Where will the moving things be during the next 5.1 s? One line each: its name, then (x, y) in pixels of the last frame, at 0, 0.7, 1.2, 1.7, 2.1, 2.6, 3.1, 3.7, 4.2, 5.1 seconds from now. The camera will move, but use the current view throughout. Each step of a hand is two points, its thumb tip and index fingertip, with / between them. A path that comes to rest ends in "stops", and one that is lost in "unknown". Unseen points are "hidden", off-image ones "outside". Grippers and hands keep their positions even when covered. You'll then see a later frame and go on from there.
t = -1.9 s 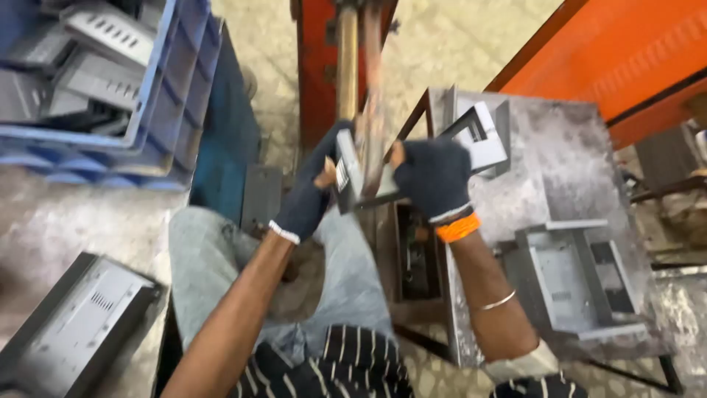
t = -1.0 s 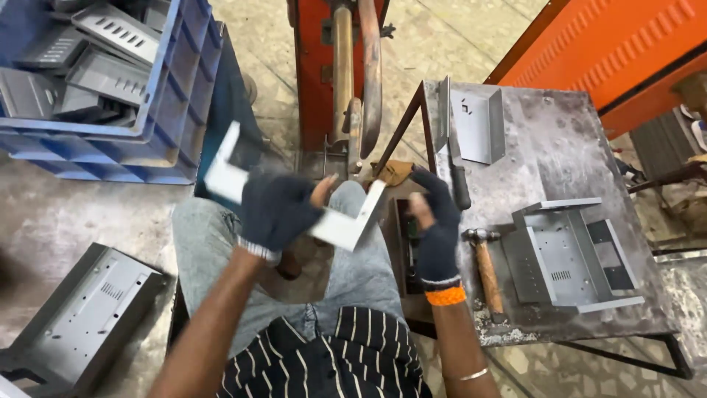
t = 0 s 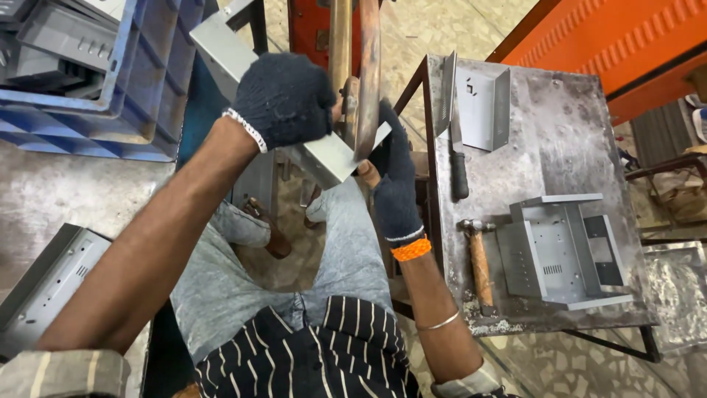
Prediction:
grey sheet-metal chassis with vented end: (282, 122) (297, 95) (301, 108) (453, 269) (631, 240) (592, 245) stops
grey sheet-metal chassis: (50, 287) (50, 287) (50, 287) (50, 287) (50, 287) (50, 287) (23, 295) outside (110, 123) (448, 133)
small louvered metal panel: (66, 39) (66, 39) (66, 39) (66, 39) (66, 39) (66, 39) (66, 39) (66, 39) (119, 60) (295, 173)
left hand: (331, 110)/(315, 104) (345, 101)/(337, 95) (345, 109)/(336, 108) (481, 312)/(486, 293) (501, 278)/(511, 270) (344, 204)/(359, 193) (102, 310)/(98, 309) outside (89, 39)/(75, 30) (272, 169)/(313, 168)
right hand: (353, 163)/(382, 106) (404, 118)/(395, 96) (403, 136)/(393, 115) (535, 244)/(516, 254) (554, 224)/(580, 216) (398, 202)/(401, 196) (129, 269)/(126, 261) (150, 189)/(170, 161) (270, 206)/(295, 182) (472, 165)/(451, 165)

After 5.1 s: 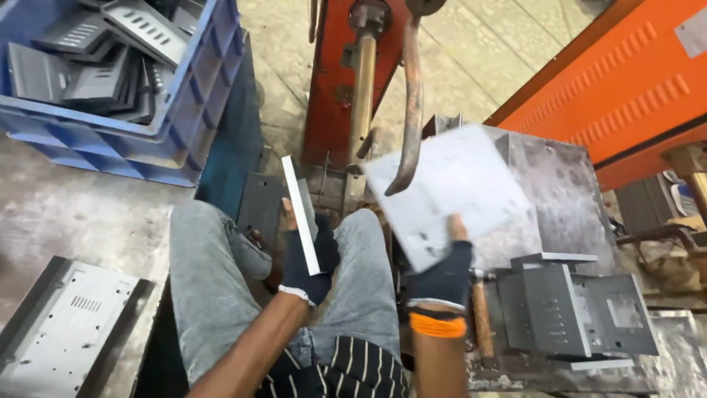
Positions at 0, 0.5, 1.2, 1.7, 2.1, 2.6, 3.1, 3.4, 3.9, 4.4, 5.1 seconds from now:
grey sheet-metal chassis: (447, 193) (405, 193) (416, 171) (414, 143) (415, 139) (420, 140) (421, 142) (427, 141) (434, 148) (417, 137) (398, 121)
small louvered metal panel: (302, 213) (332, 214) (338, 189) (347, 152) (344, 153) (346, 181) (383, 210) (390, 212) (395, 228) (408, 218) (363, 207)
left hand: (280, 209)/(318, 210) (321, 197)/(333, 207) (360, 241)/(326, 160) (363, 211)/(334, 124) (369, 211)/(330, 132) (329, 165)/(332, 194) (345, 172)/(361, 159) (353, 177)/(365, 166) (354, 198)/(368, 188) (375, 221)/(357, 174) (326, 189)/(328, 174)
right hand: (466, 218)/(447, 216) (388, 236)/(409, 223) (397, 217)/(415, 204) (401, 179)/(413, 170) (404, 180)/(406, 175) (411, 188)/(419, 173) (441, 171)/(444, 162) (445, 169)/(449, 158) (442, 183)/(446, 167) (437, 161)/(435, 147) (413, 161)/(420, 145)

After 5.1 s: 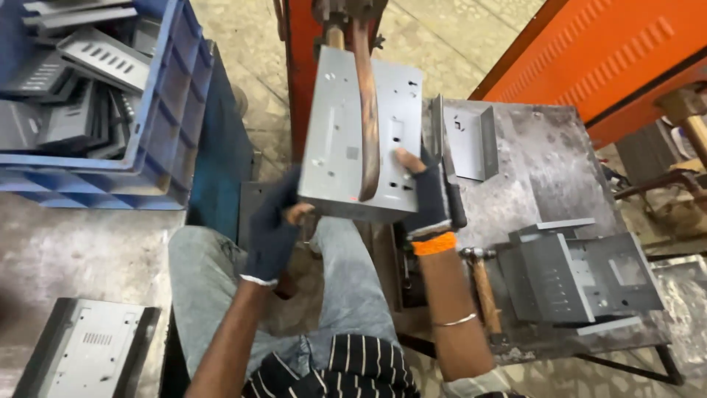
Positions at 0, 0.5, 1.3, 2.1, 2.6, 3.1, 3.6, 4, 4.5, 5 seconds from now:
grey sheet-metal chassis: (362, 130) (344, 127) (373, 217) (404, 178) (409, 175) (412, 188) (375, 260) (364, 270) (282, 204) (277, 169)
small louvered metal panel: (353, 210) (324, 205) (329, 202) (338, 189) (337, 176) (340, 206) (322, 253) (366, 258) (362, 214) (364, 198)
left hand: (312, 198)/(311, 183) (286, 186)/(280, 180) (324, 174)/(298, 152) (353, 200)/(340, 145) (351, 180)/(335, 136) (334, 190)/(337, 173) (249, 232)/(272, 219) (305, 248)/(300, 270) (326, 169)/(302, 195) (324, 165)/(310, 174)
right hand: (398, 156)/(404, 137) (382, 155)/(368, 143) (413, 184)/(429, 163) (377, 167)/(382, 188) (382, 162)/(385, 171) (376, 185)/(381, 184) (381, 225)/(383, 266) (426, 249)/(423, 255) (360, 226)/(379, 176) (343, 215)/(370, 160)

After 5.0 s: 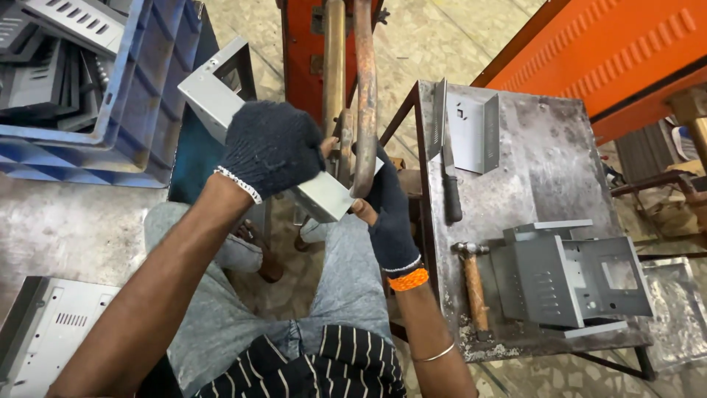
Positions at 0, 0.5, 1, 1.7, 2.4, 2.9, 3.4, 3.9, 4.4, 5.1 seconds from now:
grey sheet-metal chassis: (271, 144) (277, 145) (296, 133) (288, 161) (609, 289) (601, 265) (623, 268) stops
grey sheet-metal chassis: (55, 332) (55, 332) (55, 332) (55, 332) (55, 332) (55, 332) (55, 332) (49, 348) outside (164, 44)
small louvered metal panel: (365, 182) (369, 176) (372, 166) (368, 183) (665, 342) hidden hidden hidden hidden hidden
left hand: (323, 144)/(307, 154) (318, 152)/(311, 154) (333, 127)/(328, 129) (330, 153)/(320, 156) (596, 343)/(615, 337) (521, 296)/(519, 292) (301, 215)/(293, 224) (117, 334)/(116, 329) (33, 227)/outside (99, 96)/(89, 103)
right hand: (341, 200)/(374, 141) (345, 198)/(372, 144) (393, 154)/(368, 140) (400, 165)/(384, 154) outside/(673, 305) (634, 294)/(624, 309) (293, 219)/(298, 215) (115, 294)/(119, 287) (100, 238)/(109, 194) (194, 126)/(242, 118)

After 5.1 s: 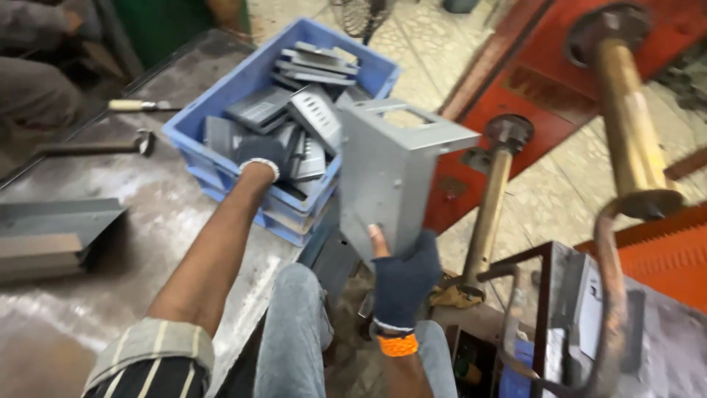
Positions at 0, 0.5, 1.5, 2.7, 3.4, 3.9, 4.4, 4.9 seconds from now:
grey sheet-metal chassis: (392, 177) (657, 300) (609, 371) (591, 368) (623, 346) (586, 319) (621, 340) (622, 369)
small louvered metal panel: (317, 116) (336, 129) (410, 293) (453, 311) (485, 292) (470, 276) (482, 292) (511, 377)
left hand: (277, 155)/(266, 156) (327, 167)/(315, 149) (406, 292)/(423, 297) (469, 289)/(455, 297) (513, 366)/(477, 269) (502, 354)/(462, 261) (503, 351)/(470, 261) (506, 335)/(521, 311)
right hand: (366, 227)/(403, 235) (455, 276)/(508, 274) (542, 342)/(530, 336) (523, 368)/(524, 353) (543, 338)/(548, 324) (521, 331)/(519, 324) (544, 332)/(548, 316) (585, 358)/(574, 338)

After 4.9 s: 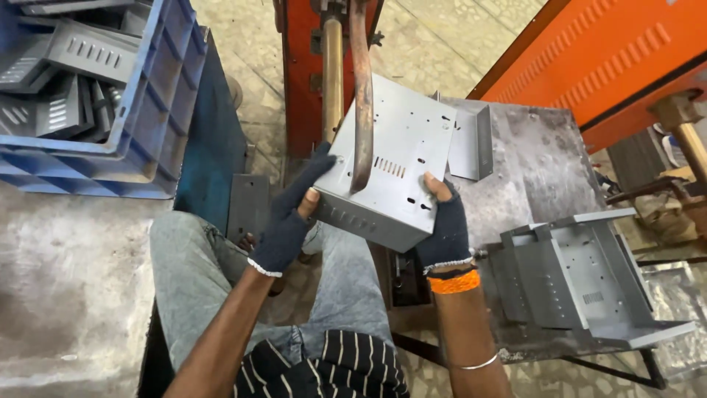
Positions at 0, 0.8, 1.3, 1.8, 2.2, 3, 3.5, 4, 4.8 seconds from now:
grey sheet-metal chassis: (387, 160) (403, 142) (393, 130) (381, 125) (374, 127) (358, 131) (345, 124) (372, 190) (420, 176)
small louvered metal panel: (365, 223) (385, 218) (396, 207) (374, 203) (366, 208) (340, 211) (319, 202) (335, 216) (346, 181)
left hand: (319, 186)/(333, 157) (338, 191)/(353, 189) (350, 193)/(349, 161) (337, 193)/(332, 170) (321, 200)/(313, 169) (301, 190)/(295, 167) (281, 180)/(280, 166) (325, 197)/(307, 180) (363, 197)/(348, 129)
right hand: (431, 178)/(426, 166) (429, 181)/(429, 153) (433, 152)/(430, 136) (420, 146)/(420, 134) (418, 161)/(397, 160) (393, 154)/(396, 136) (387, 157)/(392, 141) (401, 205)/(423, 187) (388, 163)/(399, 180)

